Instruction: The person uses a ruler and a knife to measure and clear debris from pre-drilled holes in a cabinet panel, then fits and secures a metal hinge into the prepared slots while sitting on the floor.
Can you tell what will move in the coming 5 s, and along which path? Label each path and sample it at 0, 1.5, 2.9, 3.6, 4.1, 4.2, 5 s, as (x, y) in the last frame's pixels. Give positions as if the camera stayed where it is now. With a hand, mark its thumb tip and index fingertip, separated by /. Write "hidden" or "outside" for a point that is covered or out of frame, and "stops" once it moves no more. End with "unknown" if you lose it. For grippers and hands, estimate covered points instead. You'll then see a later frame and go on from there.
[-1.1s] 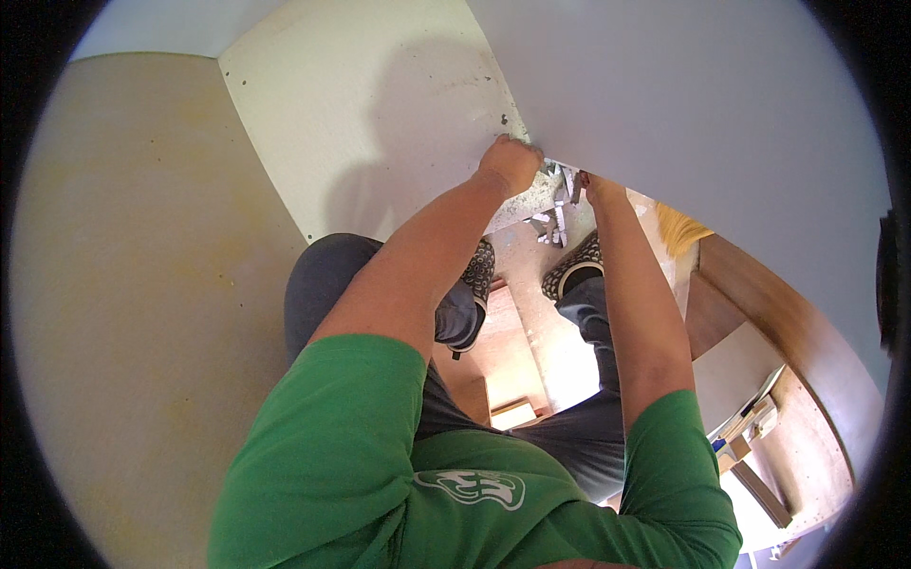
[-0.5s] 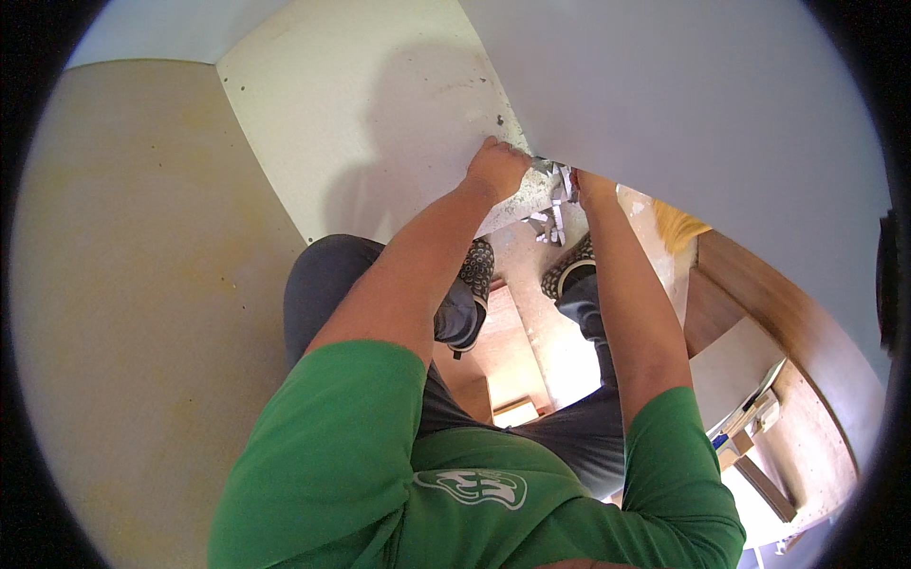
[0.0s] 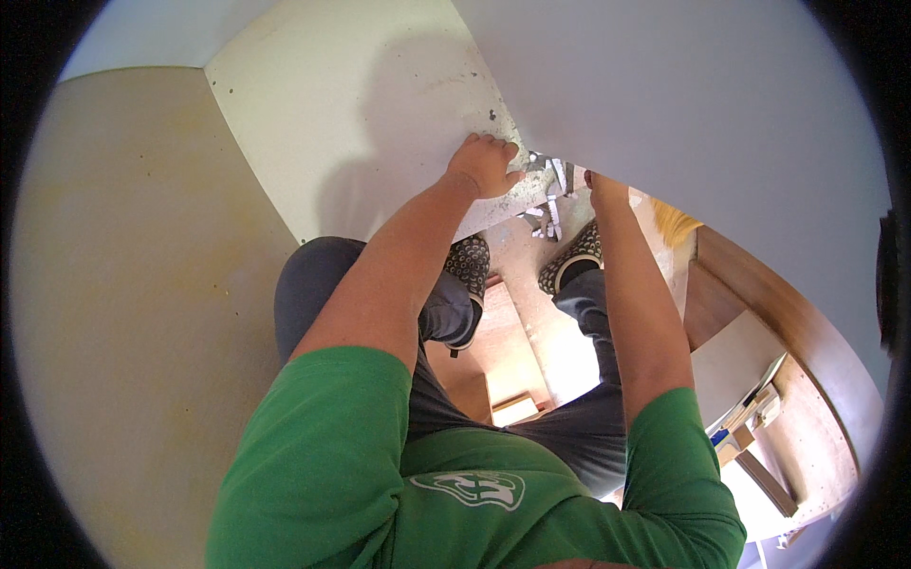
long steel ruler: hidden hidden (683, 231) (678, 311) (685, 313) (684, 311) (667, 285)
left hand: (518, 172)/(505, 153) (511, 161)/(512, 162) (514, 158)/(511, 148) (524, 177)/(526, 145) (515, 149)/(500, 149) (515, 144)/(494, 142) (521, 231)/(523, 218)
right hand: (597, 134)/(597, 137) (568, 130)/(566, 138) (633, 230)/(626, 255) (634, 318)/(623, 340) (640, 322)/(630, 344) (638, 323)/(628, 345) (640, 305)/(624, 317)

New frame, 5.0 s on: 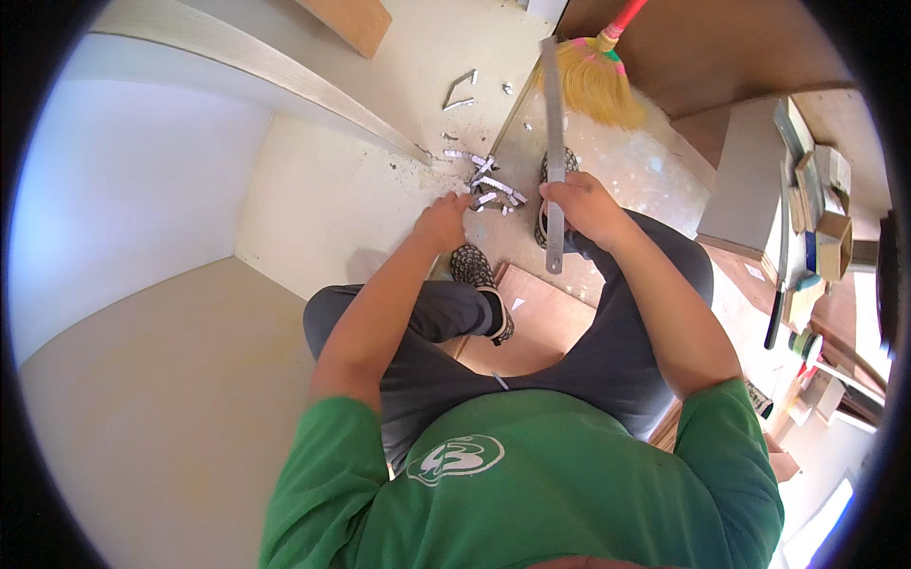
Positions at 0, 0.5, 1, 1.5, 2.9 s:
long steel ruler: (554, 154) (716, 62) (778, 218) (780, 216) hidden
left hand: (465, 218)/(462, 208) (477, 282)/(458, 286) (452, 278)/(434, 274) (449, 280)/(431, 278) (457, 289)/(434, 281)
right hand: (545, 188)/(551, 209) (704, 155)/(690, 149) (765, 270)/(773, 259) (774, 266)/(781, 262) (782, 177)/(780, 161)

